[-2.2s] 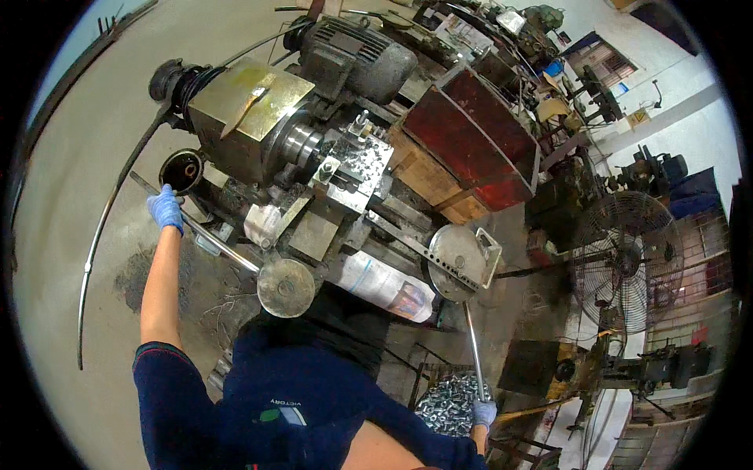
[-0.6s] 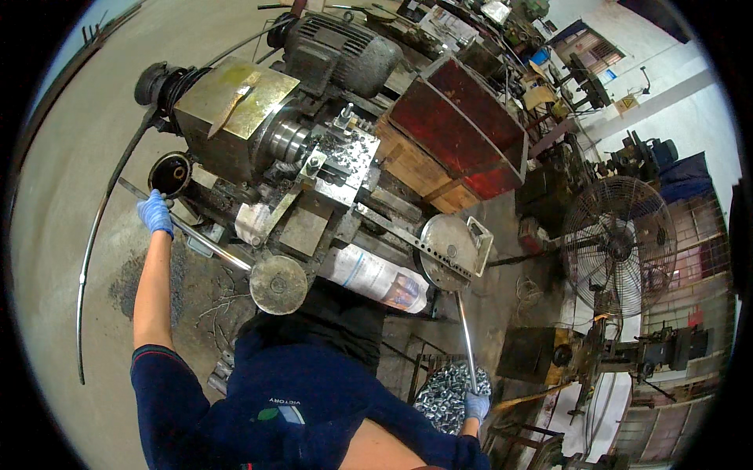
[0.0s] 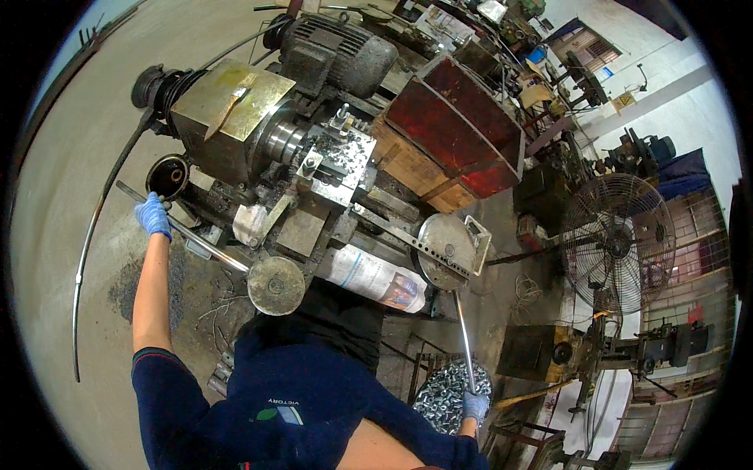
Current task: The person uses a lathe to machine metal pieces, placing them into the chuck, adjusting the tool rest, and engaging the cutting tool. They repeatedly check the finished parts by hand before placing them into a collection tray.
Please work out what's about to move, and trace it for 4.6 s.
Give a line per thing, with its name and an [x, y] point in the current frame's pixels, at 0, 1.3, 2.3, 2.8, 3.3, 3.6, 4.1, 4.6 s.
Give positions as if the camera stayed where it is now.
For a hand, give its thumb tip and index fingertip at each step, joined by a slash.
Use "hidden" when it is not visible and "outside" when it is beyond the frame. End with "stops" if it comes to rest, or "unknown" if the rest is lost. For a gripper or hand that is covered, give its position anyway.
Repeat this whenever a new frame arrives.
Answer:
steel carriage-feed lever on large disc: [466, 344] [464, 348] [461, 350] [461, 350] [476, 337] [495, 294] [506, 313] [506, 313]
left hand: [154, 190]/[156, 197] [152, 190]/[151, 195] [152, 190]/[152, 194] [152, 190]/[153, 195] [151, 193]/[153, 197] [154, 194]/[156, 198] [195, 239]/[187, 236] [195, 243]/[192, 241]
right hand: [465, 392]/[475, 399] [459, 393]/[470, 400] [455, 396]/[466, 402] [454, 395]/[465, 403] [476, 348]/[484, 355] [499, 303]/[514, 301] [436, 331]/[450, 331] [439, 300]/[448, 297]

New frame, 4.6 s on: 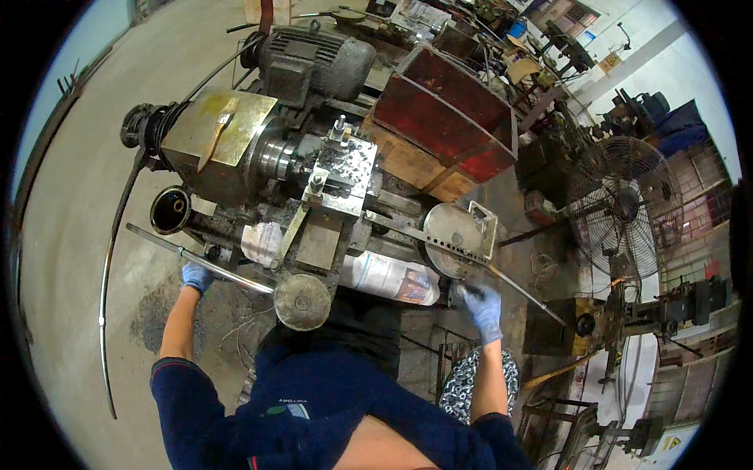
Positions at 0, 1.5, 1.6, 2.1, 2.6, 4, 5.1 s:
long curved chuck clamping lever: [109, 250] [135, 224] [137, 219] [131, 223] [142, 195] hidden [135, 273]
small metal workpiece: [300, 166] [306, 168] [363, 144] hidden hidden hidden hidden
small metal workpiece: hidden hidden hidden hidden hidden [506, 334] [292, 160]
left hand: [211, 268]/[208, 266] [137, 261]/[136, 271] [135, 264]/[137, 274] [131, 254]/[130, 267] [138, 253]/[137, 251] unknown
right hand: [459, 291]/[468, 287] [298, 185]/[320, 175] [345, 154]/[360, 147] [445, 157]/[459, 146] [494, 354]/[497, 363] [503, 330]/[502, 333] [276, 181]/[303, 164]

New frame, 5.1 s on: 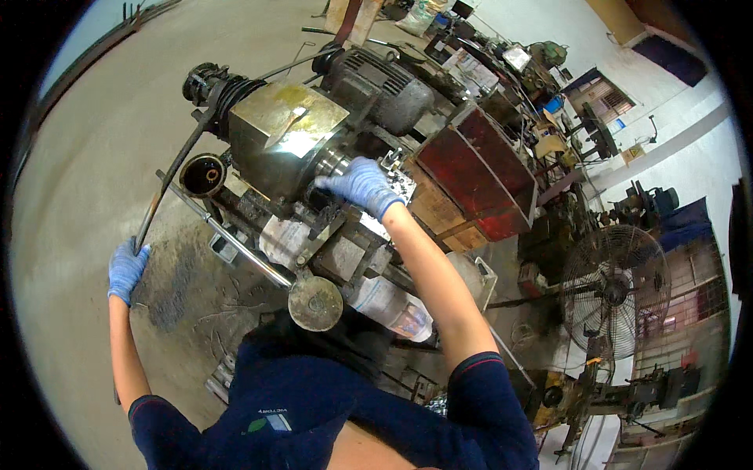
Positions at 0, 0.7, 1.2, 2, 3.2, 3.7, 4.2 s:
long curved chuck clamping lever: [147, 221] [142, 232] [114, 199] [122, 202] stops
wooden-handled paintbrush: [289, 122] [289, 122] [289, 122] [289, 122] [313, 158] [325, 201] [280, 120]
left hand: [146, 248]/[134, 239] [130, 253]/[124, 248] [99, 219]/[97, 217] [222, 150]/[213, 119] [307, 169]/[306, 158] [323, 209]/[322, 202] [271, 139]/[269, 125]
right hand: [322, 185]/[348, 179] [320, 166]/[340, 172] [317, 164]/[334, 166] [398, 245]/[409, 241] [420, 330]/[421, 327] [430, 337]/[431, 335] [488, 338]/[500, 335]

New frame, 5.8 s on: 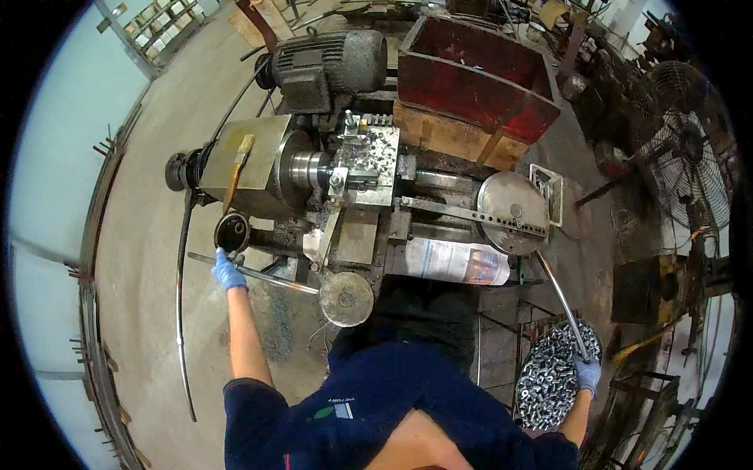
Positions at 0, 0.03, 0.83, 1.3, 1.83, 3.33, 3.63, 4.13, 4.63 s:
right hand: [578, 360]/[588, 362] [578, 363]/[587, 365] [577, 368]/[587, 371] [576, 368]/[584, 371] [572, 366]/[581, 373] [566, 373]/[575, 378] stops

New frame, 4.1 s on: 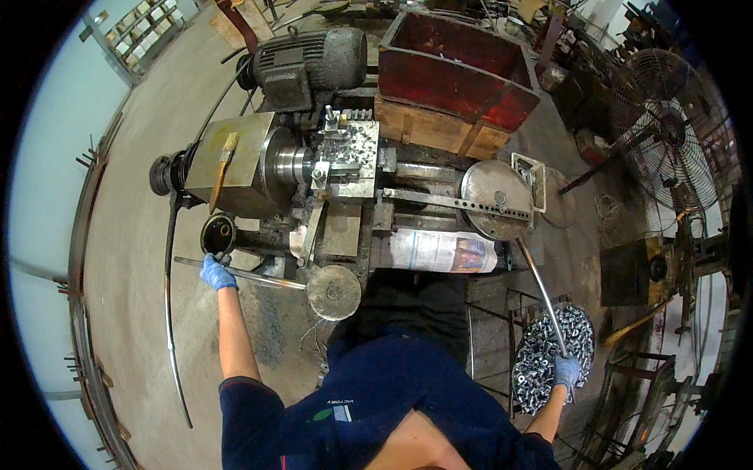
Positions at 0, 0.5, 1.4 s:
steel carriage-feed lever on large disc: [547, 300] [546, 301] [566, 216]
right hand: [556, 357]/[567, 362] [555, 359]/[566, 362] [576, 219]/[589, 208]

